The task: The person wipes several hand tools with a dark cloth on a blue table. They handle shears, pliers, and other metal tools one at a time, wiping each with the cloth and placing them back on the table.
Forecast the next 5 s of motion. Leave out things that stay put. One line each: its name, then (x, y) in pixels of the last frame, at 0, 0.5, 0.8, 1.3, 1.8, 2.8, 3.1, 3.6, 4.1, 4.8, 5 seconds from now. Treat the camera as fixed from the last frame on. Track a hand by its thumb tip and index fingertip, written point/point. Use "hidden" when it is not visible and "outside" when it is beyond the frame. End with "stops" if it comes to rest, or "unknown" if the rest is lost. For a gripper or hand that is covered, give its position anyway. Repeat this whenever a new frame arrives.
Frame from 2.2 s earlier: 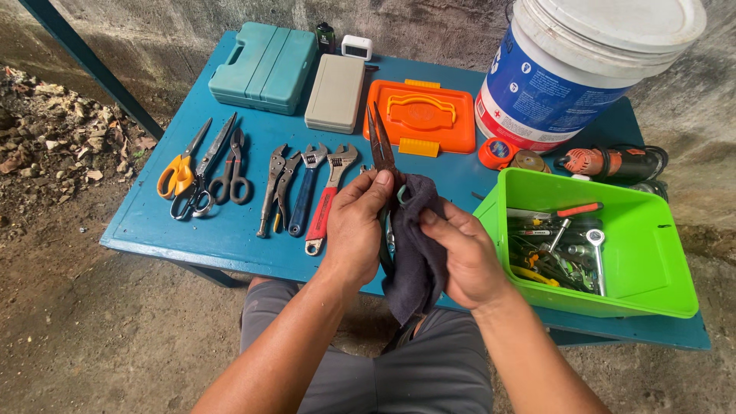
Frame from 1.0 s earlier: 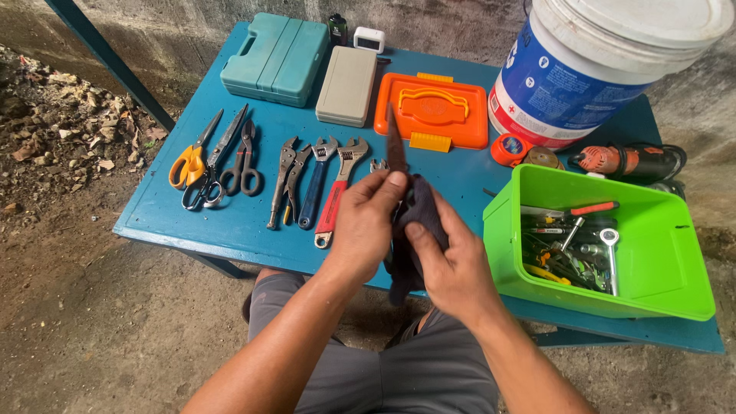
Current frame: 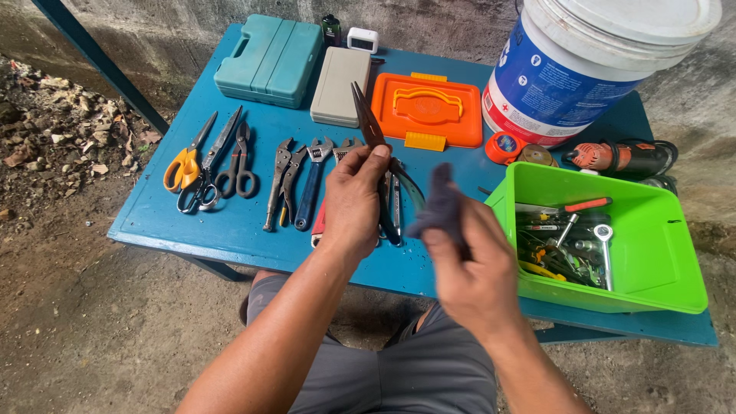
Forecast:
teal-handled long-nose pliers: (381, 156) (376, 153) (366, 146) (402, 157) (397, 159) (396, 163) (389, 158) (406, 157) (416, 166) (408, 162) (414, 161)
dark cloth: (442, 212) (396, 235) (437, 262) (421, 219) (414, 230) (422, 239) (439, 262) (426, 216) (429, 224) stops
left hand: (382, 147)/(389, 146) (371, 145)/(384, 149) (361, 138)/(374, 139) (400, 153)/(417, 155) (393, 152)/(408, 157) (391, 154)/(409, 160) (387, 149)/(404, 157) (406, 156)/(418, 160) (418, 167)/(423, 167) (408, 161)/(419, 163) (416, 169)/(422, 166)
right hand: (431, 232)/(439, 199) (389, 231)/(393, 217) (446, 243)/(432, 240) (425, 188)/(406, 179) (418, 201)/(401, 191) (421, 229)/(423, 195) (457, 238)/(442, 217) (431, 212)/(418, 176) (438, 213)/(418, 187) (436, 227)/(420, 185) (430, 212)/(420, 197)

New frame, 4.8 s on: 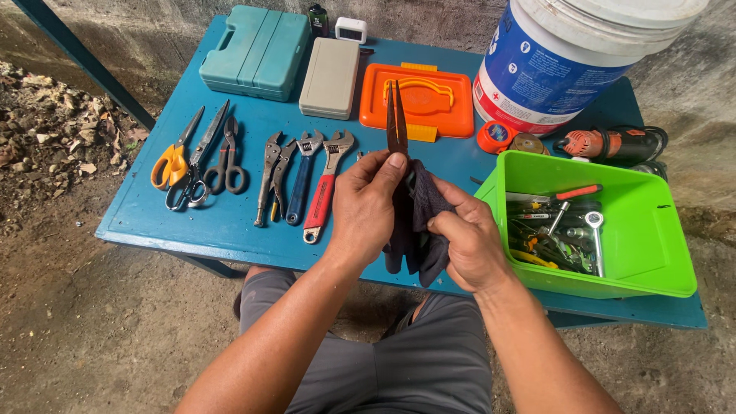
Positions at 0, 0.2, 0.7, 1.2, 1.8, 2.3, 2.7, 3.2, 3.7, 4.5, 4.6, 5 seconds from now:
teal-handled long-nose pliers: (399, 154) (406, 153) (401, 150) (412, 153) (419, 148) (425, 152) (408, 145) (416, 146) (425, 145) (444, 131) (448, 132) (456, 121)
dark cloth: (419, 221) (419, 215) (427, 221) (427, 217) (429, 214) (434, 212) (422, 219) (428, 215) (435, 209) (457, 206) (454, 206) (461, 194)
left hand: (399, 153)/(411, 155) (408, 161)/(413, 158) (402, 151)/(413, 152) (417, 158)/(415, 152) (422, 159)/(422, 153) (429, 160)/(429, 154) (410, 150)/(420, 149) (426, 153)/(428, 150) (435, 153)/(436, 150) (450, 135)/(457, 139) (457, 138)/(461, 137) (463, 130)/(468, 131)
right hand: (429, 220)/(412, 178) (423, 204)/(412, 190) (445, 227)/(423, 180) (433, 204)/(418, 185) (437, 205)/(422, 188) (442, 193)/(428, 196) (436, 219)/(421, 178) (436, 214)/(424, 176) (443, 181)/(431, 178) (460, 211)/(464, 165) (457, 192)/(456, 172) (467, 188)/(464, 157)

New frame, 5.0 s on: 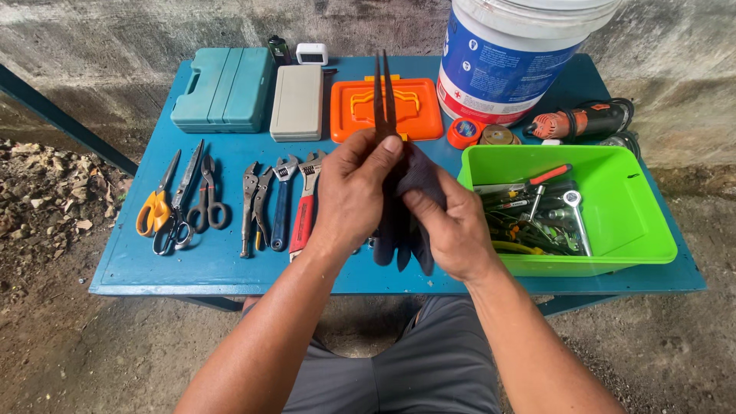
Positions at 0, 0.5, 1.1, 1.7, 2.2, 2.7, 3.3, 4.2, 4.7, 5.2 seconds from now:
teal-handled long-nose pliers: (388, 136) (396, 142) (383, 140) (404, 137) (416, 143) (418, 144) (420, 144) (409, 140) (417, 152) (408, 149)
dark cloth: (407, 202) (411, 217) (416, 223) (420, 207) (433, 202) (434, 202) (435, 200) (430, 194) (435, 202) (426, 205)
left hand: (394, 144)/(403, 142) (405, 147)/(408, 148) (388, 136)/(397, 137) (410, 140)/(417, 141) (424, 151)/(424, 148) (429, 151)/(425, 143) (431, 152)/(425, 144) (417, 148)/(416, 141) (423, 160)/(421, 153) (418, 155)/(418, 149)
right hand: (410, 197)/(405, 167) (413, 196)/(413, 169) (434, 201)/(419, 177) (429, 195)/(419, 160) (436, 185)/(425, 175) (437, 185)/(427, 177) (439, 185)/(425, 172) (439, 202)/(422, 160) (437, 190)/(425, 177) (432, 194)/(419, 169)

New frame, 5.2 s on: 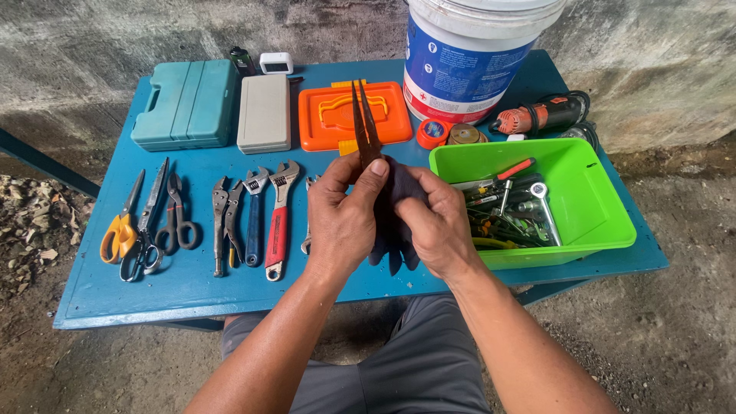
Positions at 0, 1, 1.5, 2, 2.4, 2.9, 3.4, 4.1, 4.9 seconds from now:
teal-handled long-nose pliers: (371, 158) (353, 169) (343, 190) (347, 179) (341, 182) (327, 187) (354, 203) (326, 185) (376, 208)
dark cloth: (394, 212) (388, 265) (402, 240) (366, 207) (379, 256) (381, 238) (383, 240) (390, 256) (457, 179)
left hand: (381, 163)/(382, 156) (352, 162)/(365, 163) (348, 180)/(357, 173) (350, 171)/(366, 179) (339, 170)/(357, 180) (321, 168)/(339, 180) (365, 199)/(372, 200) (332, 186)/(344, 188) (381, 213)/(382, 203)
right hand: (399, 200)/(385, 176) (399, 222)/(378, 220) (409, 238)/(401, 215) (369, 218)/(372, 167) (384, 213)/(366, 223) (387, 221)/(370, 212) (387, 215)/(387, 231) (396, 226)/(386, 226) (481, 155)/(469, 147)

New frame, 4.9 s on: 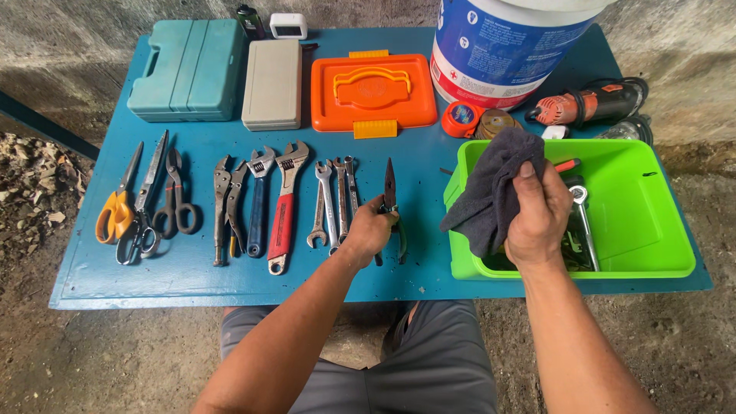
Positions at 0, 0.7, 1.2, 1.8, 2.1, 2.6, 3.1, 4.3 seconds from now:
dark cloth: (492, 191) (491, 163) (528, 153) (593, 167) (579, 178) (596, 173) (708, 179) (423, 261)
orange-and-black long-nose pliers: hidden hidden hidden hidden hidden hidden (553, 151) (404, 203)
left hand: (396, 213)/(397, 200) (397, 201)/(391, 190) (408, 184)/(398, 191) (500, 221)/(499, 216) (491, 234)/(488, 229) (494, 238)/(492, 231) (548, 152)/(522, 158) (394, 221)/(400, 238)
right hand: (527, 166)/(511, 152) (527, 146)/(510, 133) (580, 132)/(553, 106) (646, 158)/(622, 136) (637, 169)/(607, 153) (666, 163)/(629, 142) outside (445, 218)/(416, 211)

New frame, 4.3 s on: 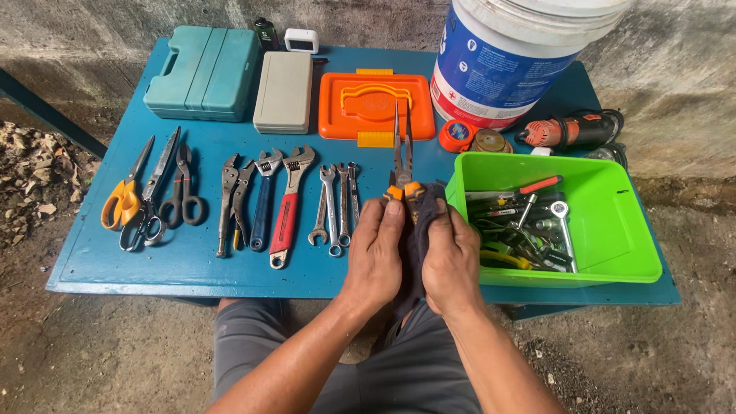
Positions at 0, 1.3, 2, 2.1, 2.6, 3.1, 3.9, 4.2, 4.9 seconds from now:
dark cloth: (416, 244) (406, 268) (392, 235) (392, 249) (401, 237) (411, 238) (419, 246) (418, 224) (406, 276)
orange-and-black long-nose pliers: (404, 191) (381, 192) (370, 186) (370, 190) (379, 179) (395, 189) (353, 205) (358, 205) (323, 183)
left hand: (394, 205)/(398, 222) (369, 203)/(391, 210) (359, 199)/(380, 203) (359, 197)/(379, 203) (372, 191)/(383, 192) (385, 202)/(398, 199) (361, 202)/(390, 201) (376, 212)/(388, 209) (328, 181)/(340, 191)
right hand: (437, 206)/(413, 201) (428, 215)/(401, 209) (383, 242)/(397, 202) (393, 244)/(402, 207) (391, 238)/(394, 213) (401, 229)/(398, 206) (435, 245)/(421, 223) (429, 225)/(426, 197) (401, 243)/(391, 245)

